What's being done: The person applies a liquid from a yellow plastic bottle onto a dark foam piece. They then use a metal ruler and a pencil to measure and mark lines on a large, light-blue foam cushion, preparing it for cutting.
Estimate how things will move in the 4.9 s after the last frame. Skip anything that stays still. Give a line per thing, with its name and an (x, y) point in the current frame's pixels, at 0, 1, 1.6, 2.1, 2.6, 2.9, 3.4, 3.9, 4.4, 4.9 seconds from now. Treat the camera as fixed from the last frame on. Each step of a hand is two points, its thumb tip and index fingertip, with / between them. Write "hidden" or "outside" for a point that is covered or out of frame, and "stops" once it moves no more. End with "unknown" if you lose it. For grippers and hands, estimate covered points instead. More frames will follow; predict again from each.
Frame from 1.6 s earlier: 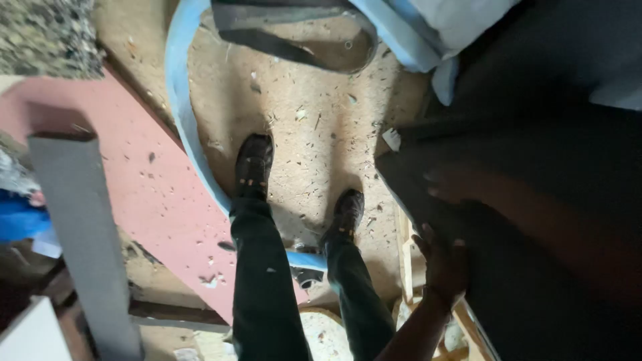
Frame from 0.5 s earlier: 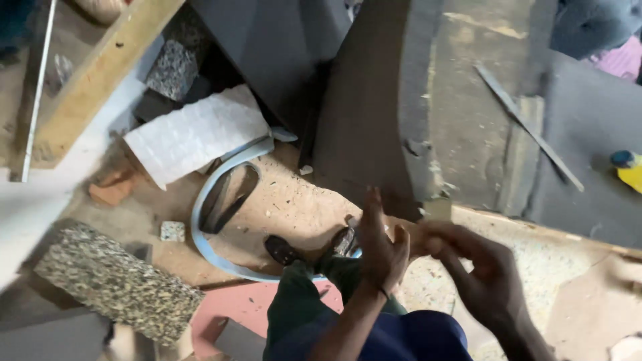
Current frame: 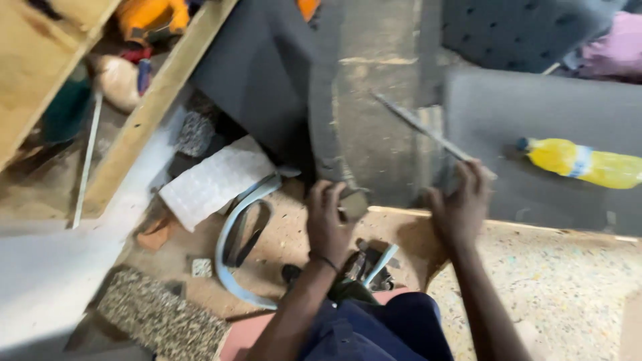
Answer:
long thin metal blade: (433, 135) (427, 141) (375, 232) (383, 219) (359, 199) (363, 191) (461, 218) (418, 250) (377, 142) (367, 196)
left hand: (363, 215)/(345, 182) (356, 225)/(363, 187) (348, 226)/(361, 186) (346, 225)/(337, 180) (341, 165)/(344, 179) (343, 148)/(358, 154) (361, 141)/(369, 151) (375, 200)/(372, 214) (378, 206)/(375, 222) (350, 227)/(343, 188)
right hand: (434, 190)/(460, 163) (454, 162)/(454, 165) (362, 287)/(366, 276) (394, 272)/(393, 255) (392, 260)/(378, 239) (402, 258)/(383, 239) (478, 216)/(448, 178) (385, 219)/(372, 188) (399, 211)/(392, 219) (381, 252)/(382, 250)

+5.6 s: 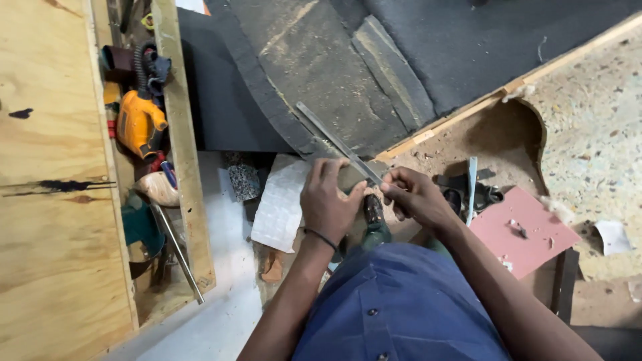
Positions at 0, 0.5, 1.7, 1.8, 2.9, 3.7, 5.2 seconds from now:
long thin metal blade: (343, 148) (345, 155) (339, 176) (383, 204) (324, 123) (323, 132) (346, 155)
left hand: (364, 187)/(346, 164) (361, 183)/(347, 167) (356, 183)/(342, 172) (338, 179)/(327, 172) (344, 186)/(323, 183) (356, 154)/(336, 160) (321, 147)/(315, 149)
right hand: (382, 187)/(384, 187) (389, 196)/(392, 197) (388, 211)/(392, 210) (437, 238)/(450, 245) (378, 155)/(380, 143) (380, 152)/(381, 140) (391, 184)/(383, 166)

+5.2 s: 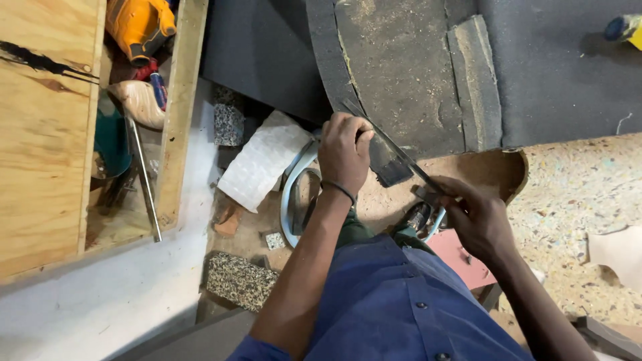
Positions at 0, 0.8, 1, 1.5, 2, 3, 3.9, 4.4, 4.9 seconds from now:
long thin metal blade: (396, 150) (387, 148) (399, 162) (398, 170) (394, 168) (378, 164) (378, 192) (438, 171) (471, 162)
small dark foam offcut: (375, 146) (373, 146) (372, 147) (374, 151) (372, 151) (365, 151) (363, 152) (313, 121) hidden
left hand: (371, 131)/(365, 132) (371, 130)/(364, 131) (367, 127)/(365, 130) (370, 130)/(364, 132) (368, 127)/(361, 129) (361, 129)/(355, 130) (355, 126)/(354, 128) (295, 130)/(297, 130) (323, 134)/(282, 103)
right hand: (433, 196)/(431, 176) (431, 200)/(429, 178) (441, 210)/(434, 192) (437, 220)/(433, 200) (424, 214)/(424, 196) (417, 210)/(413, 190) (423, 242)/(413, 231) (475, 239)/(471, 225) (439, 211)/(446, 211)

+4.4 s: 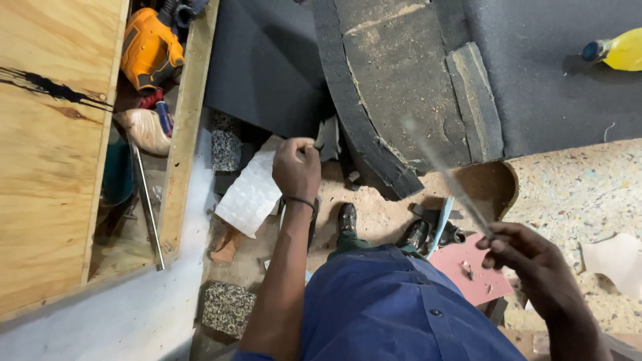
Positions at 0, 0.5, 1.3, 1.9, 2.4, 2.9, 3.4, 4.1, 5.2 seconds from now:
long thin metal blade: (449, 180) (481, 170) (421, 121) (445, 133) (445, 145) (446, 133) hidden hidden (426, 94)
left hand: (310, 147)/(312, 147) (337, 150)/(297, 122) (387, 109)/(360, 79) (400, 131)/(364, 84) (414, 187)/(387, 116) (415, 172)/(394, 109) (387, 175)/(348, 114) (389, 93)/(336, 53) (387, 100)/(338, 59)
right hand: (493, 244)/(486, 231) (455, 218)/(461, 218) (411, 180)/(417, 192) (416, 186)/(422, 200) (402, 199)/(408, 202) (410, 188)/(418, 181) (409, 204)/(419, 211) (439, 119)/(440, 146) (636, 58)/(628, 68)

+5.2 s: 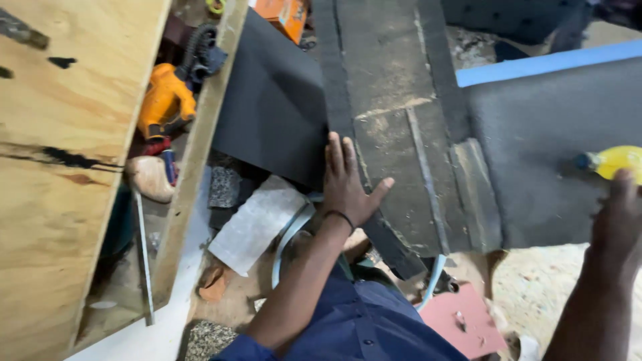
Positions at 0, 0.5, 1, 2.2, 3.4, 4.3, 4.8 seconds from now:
yellow plastic glue bottle: (620, 163) outside outside outside outside outside outside
left hand: (391, 181)/(346, 139) (391, 184)/(347, 139) (337, 116)/(317, 94) (329, 1)/outside outside outside outside
right hand: (620, 173)/(613, 174) outside (493, 12)/outside outside outside outside outside

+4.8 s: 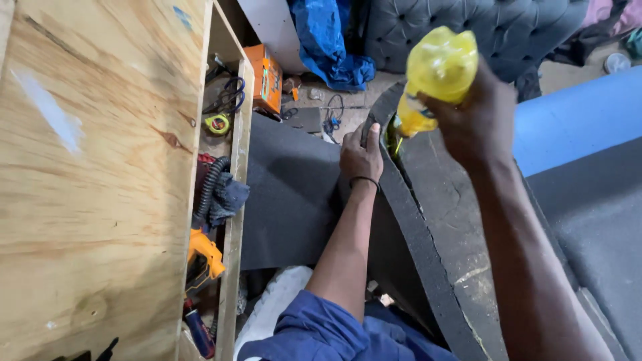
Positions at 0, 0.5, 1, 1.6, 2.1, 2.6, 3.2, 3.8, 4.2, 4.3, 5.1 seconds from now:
yellow plastic glue bottle: (431, 82) (493, 84) (420, 136) (416, 161) (455, 96) (429, 92) (521, 88) (582, 146) (594, 176) (592, 178) (513, 68)
left hand: (375, 123)/(364, 121) (379, 152)/(361, 150) (378, 159)/(370, 161) (378, 159)/(368, 163) (370, 129)/(360, 136) (367, 127)/(361, 131) (366, 133)/(364, 136) (342, 99)/(333, 79) (384, 95)/(410, 67) (378, 106)/(408, 74) (438, 85)/(440, 55)
right hand: (413, 98)/(440, 74) (450, 110)/(475, 84) (418, 141)/(432, 129) (419, 169)/(428, 145) (432, 110)/(456, 88) (423, 91)/(444, 85) (507, 88)/(509, 83) (586, 143)/(597, 134) (603, 173)/(614, 164) (598, 173)/(607, 167) (494, 75)/(526, 58)

